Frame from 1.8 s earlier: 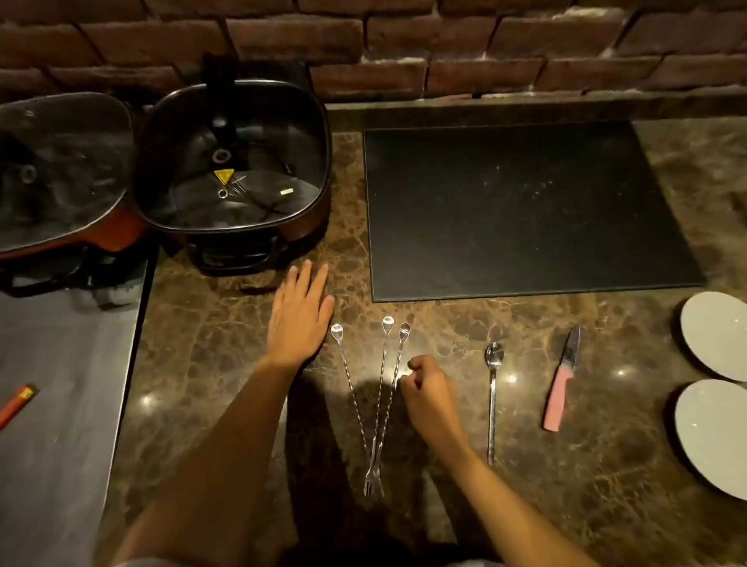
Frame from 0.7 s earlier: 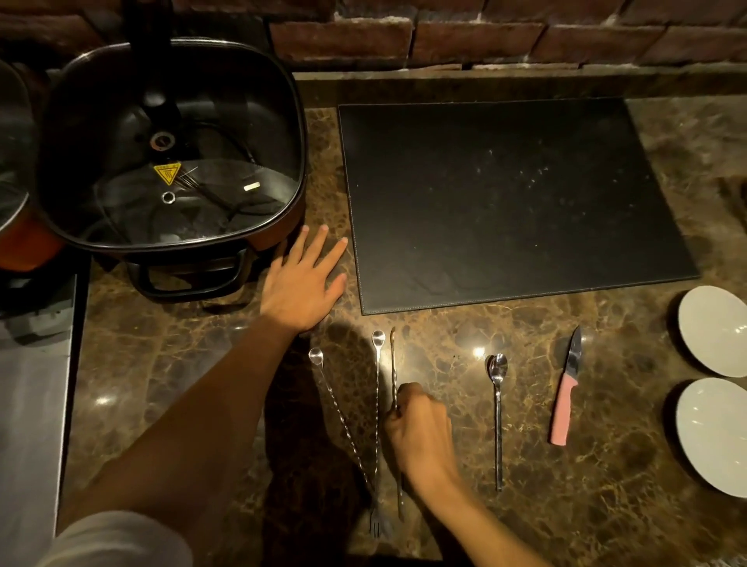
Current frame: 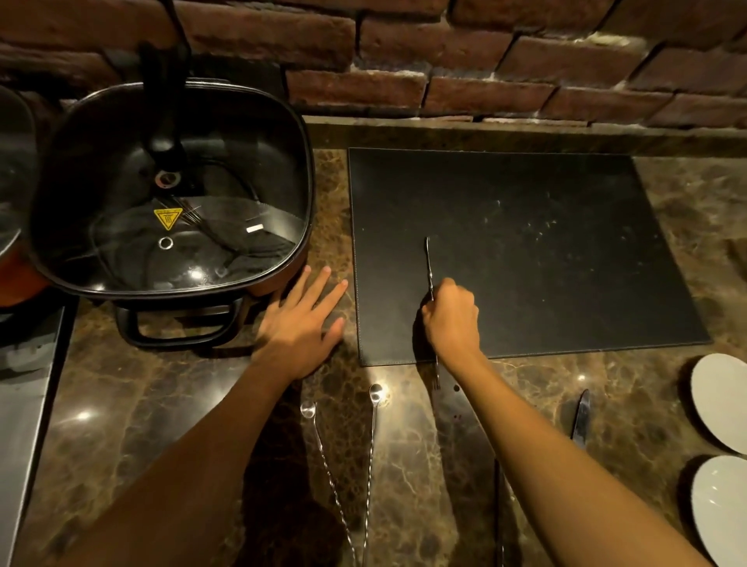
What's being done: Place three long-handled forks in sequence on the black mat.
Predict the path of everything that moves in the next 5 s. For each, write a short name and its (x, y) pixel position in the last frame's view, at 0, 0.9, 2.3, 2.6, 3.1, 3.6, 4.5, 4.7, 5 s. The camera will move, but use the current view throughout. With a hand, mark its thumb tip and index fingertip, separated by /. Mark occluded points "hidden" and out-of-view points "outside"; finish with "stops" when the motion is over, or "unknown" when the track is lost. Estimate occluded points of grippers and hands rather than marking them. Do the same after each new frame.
long-handled twisted metal fork: (370, 479) (369, 484) (406, 309) (404, 314) (409, 306) stops
long-handled twisted metal fork: (335, 497) (335, 497) (335, 497) (335, 497) (337, 496) (353, 480) (376, 293) stops
right hand: (432, 301)/(438, 297) (364, 496)/(372, 491) (414, 300)/(415, 302) (408, 306)/(412, 308) (356, 543)/(343, 498) (367, 522)/(354, 517) (385, 306)/(385, 306) (386, 301)/(388, 303) (487, 408)/(489, 408)

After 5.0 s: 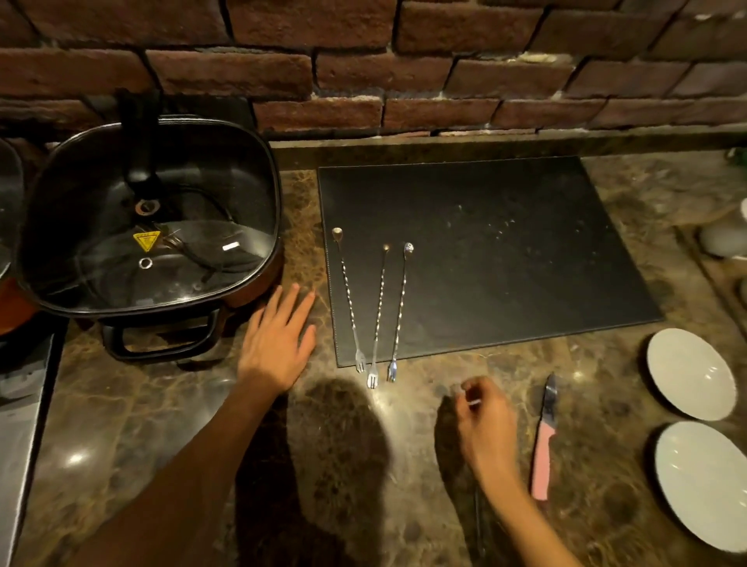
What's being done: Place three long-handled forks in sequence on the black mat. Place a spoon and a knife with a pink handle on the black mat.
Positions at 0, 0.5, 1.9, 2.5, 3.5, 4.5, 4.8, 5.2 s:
metal spoon: (477, 497) (492, 470) (456, 289) (456, 295) stops
knife with pink handle: (545, 436) (545, 436) (545, 436) (551, 436) (517, 278) (507, 278) stops
left hand: (311, 325)/(308, 295) (459, 390)/(465, 351) (463, 396)/(466, 356) (501, 417)/(507, 370) (528, 410)/(525, 366) (530, 409)/(524, 366) (534, 409)/(532, 368) (645, 450)/(623, 403)
right hand: (457, 395)/(458, 394) (501, 472)/(487, 456) (454, 286)/(460, 282) (544, 435)/(555, 443) (518, 285)/(523, 284) (536, 291)/(539, 292) (702, 373)/(690, 365) outside

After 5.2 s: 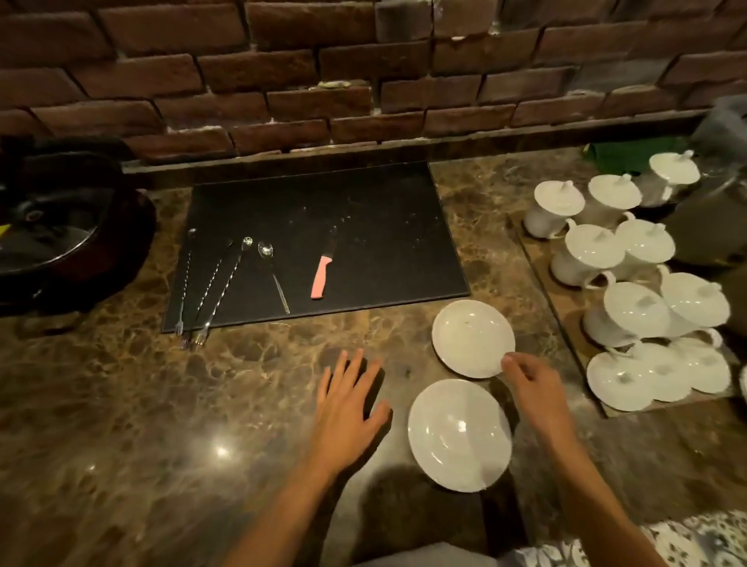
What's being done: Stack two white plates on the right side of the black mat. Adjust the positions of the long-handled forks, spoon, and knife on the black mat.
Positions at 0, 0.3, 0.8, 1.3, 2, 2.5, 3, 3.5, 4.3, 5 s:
white plate: (460, 434) (462, 434) (461, 431) (476, 342) (476, 340) (460, 305) (426, 260) stops
left hand: (385, 394)/(378, 355) (421, 418)/(409, 397) (413, 438)/(431, 421) (435, 341)/(445, 332) (437, 341)/(444, 326) (418, 311)/(434, 291) (389, 262)/(400, 252) (378, 267)/(375, 259) (140, 319)/(134, 294) (165, 297)/(165, 272)
right hand: (505, 356)/(499, 353) (511, 394)/(510, 412) (506, 413)/(498, 419) (516, 328)/(505, 331) (516, 331)/(504, 340) (498, 299)/(487, 307) (466, 255)/(450, 259) (467, 260)/(456, 266) (293, 339)/(290, 338) (204, 283)/(202, 281)

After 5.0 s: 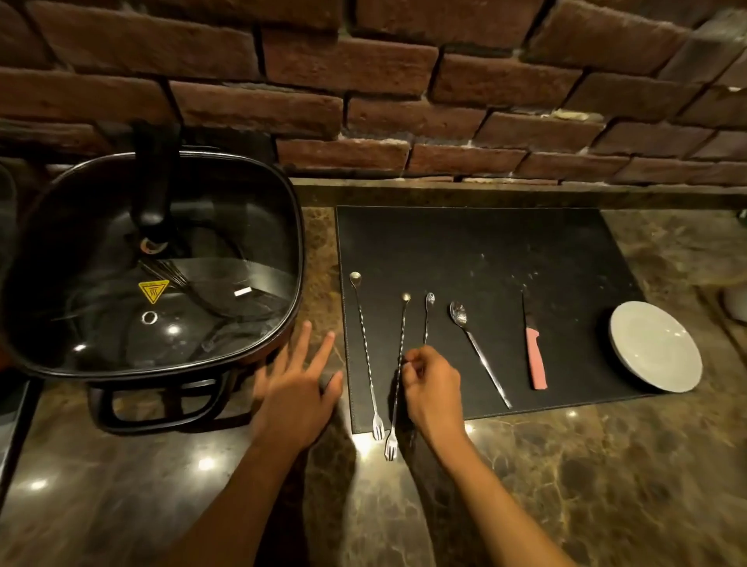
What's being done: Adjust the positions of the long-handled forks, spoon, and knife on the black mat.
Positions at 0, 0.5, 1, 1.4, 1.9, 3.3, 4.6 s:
long-handled twisted metal fork: (398, 376) (398, 376) (398, 376) (398, 376) (398, 376) (394, 340) (384, 345)
right hand: (411, 367)/(402, 362) (372, 349)/(373, 346) (363, 347)/(365, 351) (364, 340)/(367, 345) (362, 335)/(366, 340) (397, 325)/(396, 326) (390, 331)/(389, 338)

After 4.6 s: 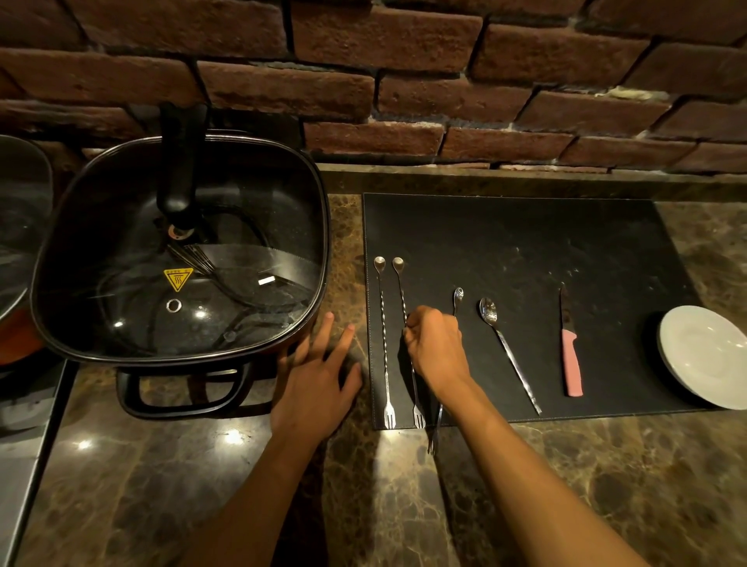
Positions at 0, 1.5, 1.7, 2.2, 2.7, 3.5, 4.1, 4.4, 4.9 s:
long-handled twisted metal fork: (441, 403) (445, 354) (434, 339) stops
metal spoon: (510, 354) (510, 354) (510, 354) (510, 354) (510, 354) (510, 354) (554, 371) (562, 368) (511, 337)
left hand: (357, 366)/(349, 325) (356, 365)/(350, 327) (355, 365)/(349, 327) (355, 364)/(349, 325) (354, 365)/(348, 327) (353, 364)/(348, 327) (376, 372)/(358, 333) (534, 486)/(527, 427) (535, 489)/(522, 430)
right hand: (415, 327)/(414, 333) (449, 350)/(448, 348) (436, 330)/(440, 332) (435, 334)/(436, 335) (434, 332)/(436, 334) (461, 332)/(458, 339) (521, 357)/(523, 363) (528, 359)/(526, 366) (489, 336)/(491, 337)

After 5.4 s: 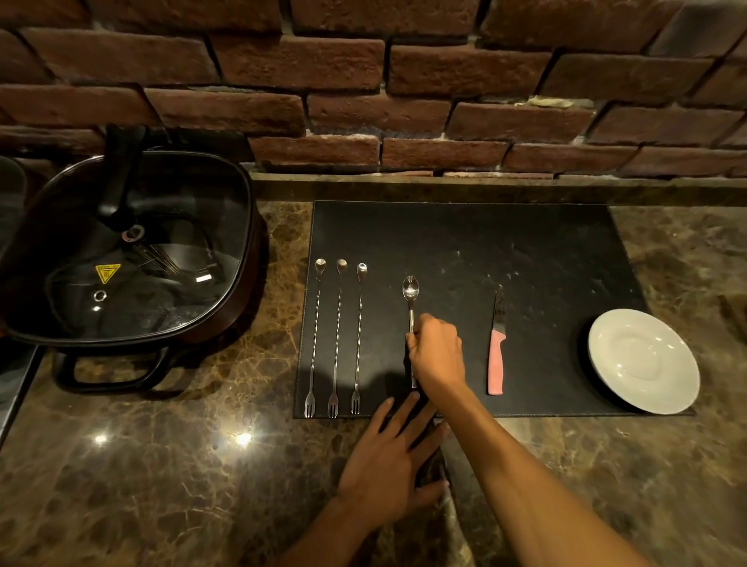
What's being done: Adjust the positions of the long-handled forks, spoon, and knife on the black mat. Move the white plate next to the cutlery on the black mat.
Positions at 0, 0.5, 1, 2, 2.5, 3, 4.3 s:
knife with pink handle: (497, 339) (497, 339) (497, 339) (478, 332) stops
white plate: (644, 361) (644, 361) (644, 361) (644, 361) (644, 361) (644, 361) (601, 317)
left hand: (444, 481)/(442, 426) (442, 487)/(439, 428) (501, 510)/(500, 445) (500, 504)/(499, 445) (496, 503)/(496, 445) (494, 506)/(496, 447) (586, 318)/(612, 298)
right hand: (414, 330)/(417, 331) (473, 343)/(472, 343) (489, 357)/(500, 350) (475, 352)/(483, 341) (475, 352)/(484, 340) (545, 370)/(542, 375) (648, 323)/(630, 305)

